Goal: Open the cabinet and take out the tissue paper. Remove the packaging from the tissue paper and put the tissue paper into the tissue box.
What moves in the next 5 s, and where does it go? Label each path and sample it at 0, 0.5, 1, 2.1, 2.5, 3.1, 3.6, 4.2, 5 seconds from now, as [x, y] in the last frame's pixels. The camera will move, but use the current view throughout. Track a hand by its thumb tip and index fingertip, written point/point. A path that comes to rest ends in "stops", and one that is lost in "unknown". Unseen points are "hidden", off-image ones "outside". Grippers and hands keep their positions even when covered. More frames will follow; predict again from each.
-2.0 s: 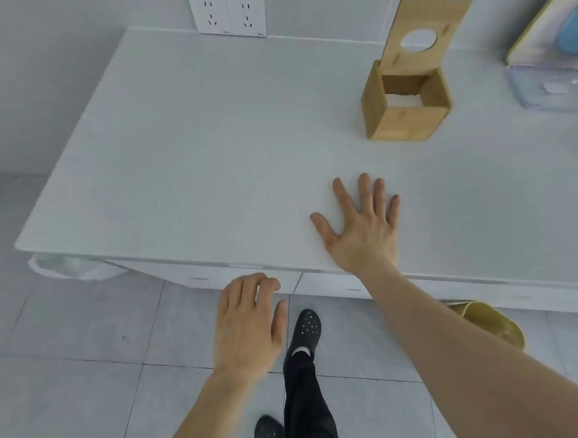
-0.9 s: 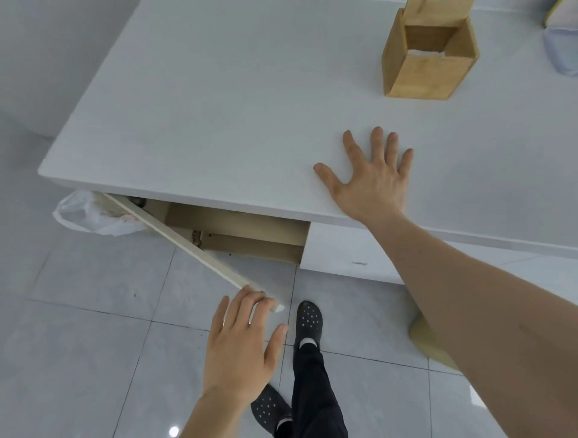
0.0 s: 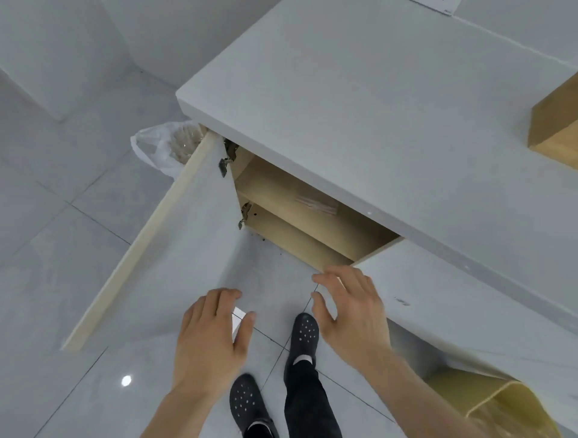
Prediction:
white cabinet door: [167, 253] [167, 253] [167, 253] [167, 253] [130, 232] [227, 205] [341, 73] hidden hidden
white tissue paper stack: hidden [327, 179] [327, 179] [241, 264] [242, 309] [328, 266] [470, 155] outside outside
clear plastic zip bag: [317, 204] [317, 204] [318, 198] [227, 247] [218, 296] [344, 232] outside outside outside
left hand: [248, 315]/[238, 301] [282, 253]/[277, 237] [313, 224]/[314, 201] [152, 204]/[125, 169] [117, 240]/[107, 247] [261, 230]/[266, 243] [536, 17]/[536, 34] outside outside
right hand: [319, 292]/[318, 281] [320, 248]/[323, 241] [319, 228]/[323, 208] [274, 253]/[270, 261] [271, 289]/[269, 284] [365, 256]/[350, 264] [562, 88]/[553, 93] outside outside

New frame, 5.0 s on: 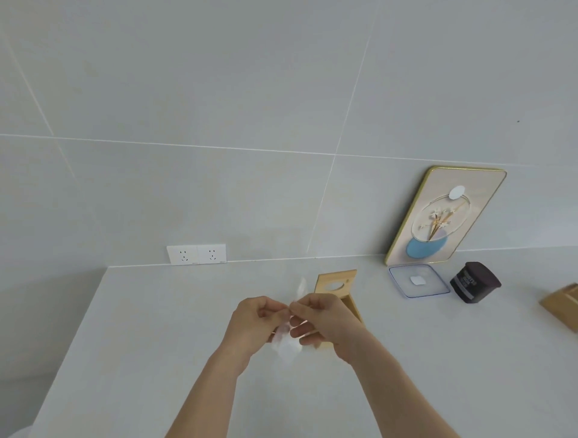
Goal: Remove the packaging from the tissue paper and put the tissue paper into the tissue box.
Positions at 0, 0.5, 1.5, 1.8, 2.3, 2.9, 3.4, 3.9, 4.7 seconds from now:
white tissue paper stack: [286, 345] [296, 320] [290, 267] [299, 266] [289, 275] [278, 283] [273, 286] [300, 297] [339, 305]
clear plastic zip bag: [289, 332] [288, 316] [299, 275] [306, 275] [294, 281] [282, 288] [270, 295] [239, 344] [245, 346]
left hand: [286, 313]/[286, 317] [257, 295]/[263, 298] [288, 266]/[278, 253] [302, 264]/[292, 250] [293, 268]/[286, 254] [265, 294]/[259, 283] [257, 295]/[252, 282] [225, 341]/[190, 344] [328, 310]/[309, 300]
right hand: [291, 305]/[292, 316] [325, 299]/[331, 305] [334, 282]/[327, 270] [332, 284]/[318, 261] [304, 279]/[297, 277] [304, 281]/[300, 284] [286, 291]/[287, 294] [316, 297]/[313, 298] [356, 309]/[359, 297]

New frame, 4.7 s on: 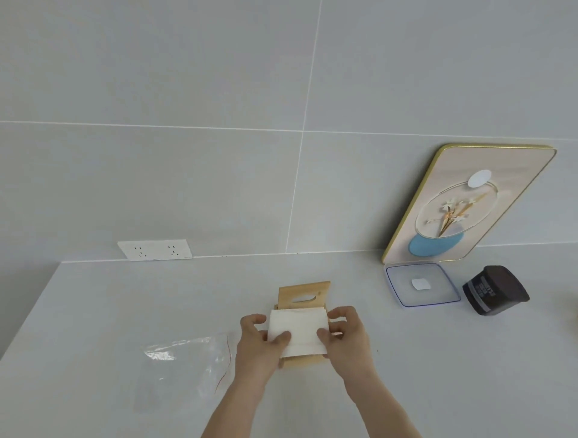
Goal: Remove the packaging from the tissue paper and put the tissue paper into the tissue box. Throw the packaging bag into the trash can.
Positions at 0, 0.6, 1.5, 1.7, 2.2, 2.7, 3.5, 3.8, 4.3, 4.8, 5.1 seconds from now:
clear plastic zip bag: [184, 370] [184, 370] [184, 370] [184, 370] [184, 370] [184, 370] [184, 370] [176, 378] [183, 358] [255, 360] [287, 343]
left hand: [286, 335]/[265, 319] [285, 333]/[286, 319] [291, 336]/[286, 319] [290, 338]/[289, 319] [288, 339]/[287, 320] [284, 344]/[286, 325] [176, 333]/[174, 314] [155, 370]/[157, 339] [175, 336]/[175, 344] [240, 326]/[237, 352] [291, 341]/[280, 330]
right hand: [324, 334]/[327, 319] [329, 337]/[322, 327] [329, 352]/[318, 333] [327, 331]/[316, 317] [331, 338]/[325, 332] [336, 340]/[325, 335] [219, 365]/[235, 360] [195, 387]/[198, 386] [214, 326]/[232, 310] [278, 339]/[277, 344] [314, 317]/[302, 324]

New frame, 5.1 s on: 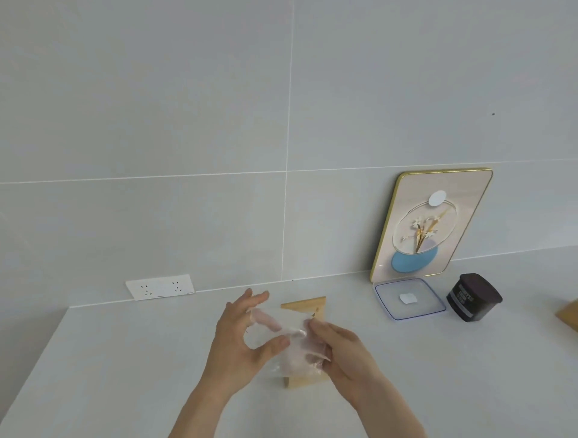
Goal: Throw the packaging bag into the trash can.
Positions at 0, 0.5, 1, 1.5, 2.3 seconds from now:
clear plastic zip bag: [287, 343] [307, 332] [285, 342] [122, 378] outside
left hand: [290, 340]/[280, 332] [292, 339]/[290, 312] [265, 361]/[260, 347] [97, 400]/[87, 370] outside
right hand: [308, 321]/[299, 328] [326, 331]/[324, 317] [310, 332]/[309, 323] [163, 366]/[159, 342] outside

